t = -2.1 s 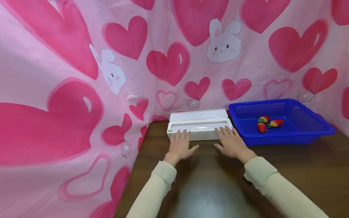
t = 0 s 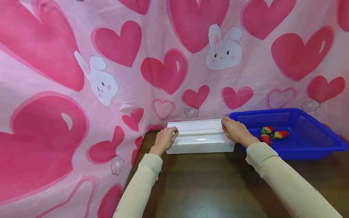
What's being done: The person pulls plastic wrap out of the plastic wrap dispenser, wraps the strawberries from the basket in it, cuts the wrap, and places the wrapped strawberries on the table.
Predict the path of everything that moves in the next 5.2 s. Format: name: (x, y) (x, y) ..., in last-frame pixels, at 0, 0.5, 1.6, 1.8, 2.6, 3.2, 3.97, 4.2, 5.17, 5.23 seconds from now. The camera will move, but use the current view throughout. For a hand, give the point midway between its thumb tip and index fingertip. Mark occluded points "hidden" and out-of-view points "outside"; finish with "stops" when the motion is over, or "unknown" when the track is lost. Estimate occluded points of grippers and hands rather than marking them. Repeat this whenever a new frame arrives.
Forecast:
clear plastic wrap sheet: (200, 136) (200, 136) (200, 135) (201, 136) (203, 160) (206, 180) (205, 182) (205, 187) stops
left hand: (178, 134) (177, 133) (169, 137) (169, 139) (170, 177) (175, 209) outside outside (193, 178) (192, 179)
right hand: (225, 129) (226, 128) (236, 132) (240, 134) (253, 174) (248, 216) outside outside (217, 178) (218, 179)

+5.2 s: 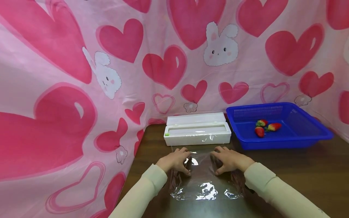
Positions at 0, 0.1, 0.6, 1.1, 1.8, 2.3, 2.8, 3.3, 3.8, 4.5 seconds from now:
red strawberry: (260, 131) (260, 131) (260, 131) (260, 131) (260, 131) (260, 132) (253, 123) (246, 112) (225, 127) (207, 157)
left hand: (191, 166) (191, 166) (189, 167) (189, 167) (189, 166) (189, 166) (189, 166) (189, 167) (198, 149) (206, 161)
right hand: (214, 166) (214, 166) (216, 165) (224, 107) unknown

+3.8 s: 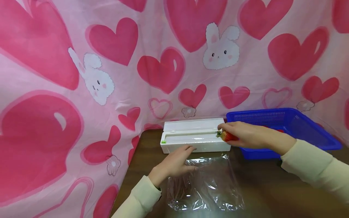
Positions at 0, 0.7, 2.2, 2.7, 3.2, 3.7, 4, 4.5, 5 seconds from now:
clear plastic wrap sheet: (204, 183) (204, 183) (204, 180) (202, 180) (202, 179) (202, 178) (202, 178) (202, 176) (202, 174)
red strawberry: (227, 136) (207, 169) (203, 186) stops
left hand: (198, 160) (207, 173) (186, 195) (174, 212) (174, 204) (174, 207) (174, 204) (173, 198) (172, 187)
right hand: (223, 138) (205, 174) (219, 187) (242, 208) (239, 203) (240, 199) (240, 198) (238, 193) (235, 185)

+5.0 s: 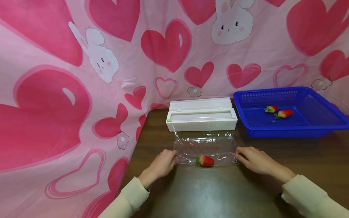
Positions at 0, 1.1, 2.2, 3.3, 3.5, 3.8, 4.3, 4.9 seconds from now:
left hand: (177, 161) (177, 155) (189, 162) (177, 166) (184, 167) (183, 165) (179, 164) (177, 163)
right hand: (237, 160) (237, 160) (223, 161) (234, 165) (228, 169) (228, 167) (229, 165) (234, 165)

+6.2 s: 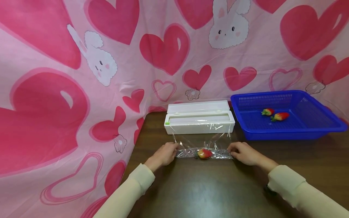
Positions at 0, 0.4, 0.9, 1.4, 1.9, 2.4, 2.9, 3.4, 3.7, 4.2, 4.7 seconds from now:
clear plastic wrap sheet: (203, 147) (203, 147) (203, 147) (203, 148) (202, 146) (203, 142) (202, 138) (202, 138) (201, 138) (193, 137) (222, 138)
red strawberry: (204, 154) (205, 153) (204, 153) (205, 154) (205, 153) (204, 143) (204, 139) (204, 138) (204, 138) (202, 138) hidden
left hand: (178, 153) (185, 153) (178, 159) (178, 162) (180, 156) (181, 144) (180, 139) (185, 142) (177, 144) (177, 133) (177, 135)
right hand: (231, 155) (225, 151) (231, 160) (229, 160) (229, 156) (228, 145) (228, 139) (219, 141) (227, 143) (205, 132) (167, 129)

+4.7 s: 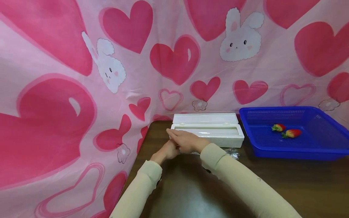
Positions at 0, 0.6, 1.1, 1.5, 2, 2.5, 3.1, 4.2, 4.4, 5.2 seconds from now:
clear plastic wrap sheet: (230, 154) (227, 154) (226, 153) (227, 154) (192, 150) (207, 152) stops
green slide cutter: hidden hidden (183, 135) hidden hidden hidden hidden (241, 135) stops
blue plastic basket: (296, 133) (296, 133) (296, 133) (296, 133) (296, 133) (296, 133) (305, 134) (308, 131) stops
right hand: (172, 141) (176, 144) (187, 145) (181, 143) (196, 142) (236, 146) (240, 145) (237, 162) stops

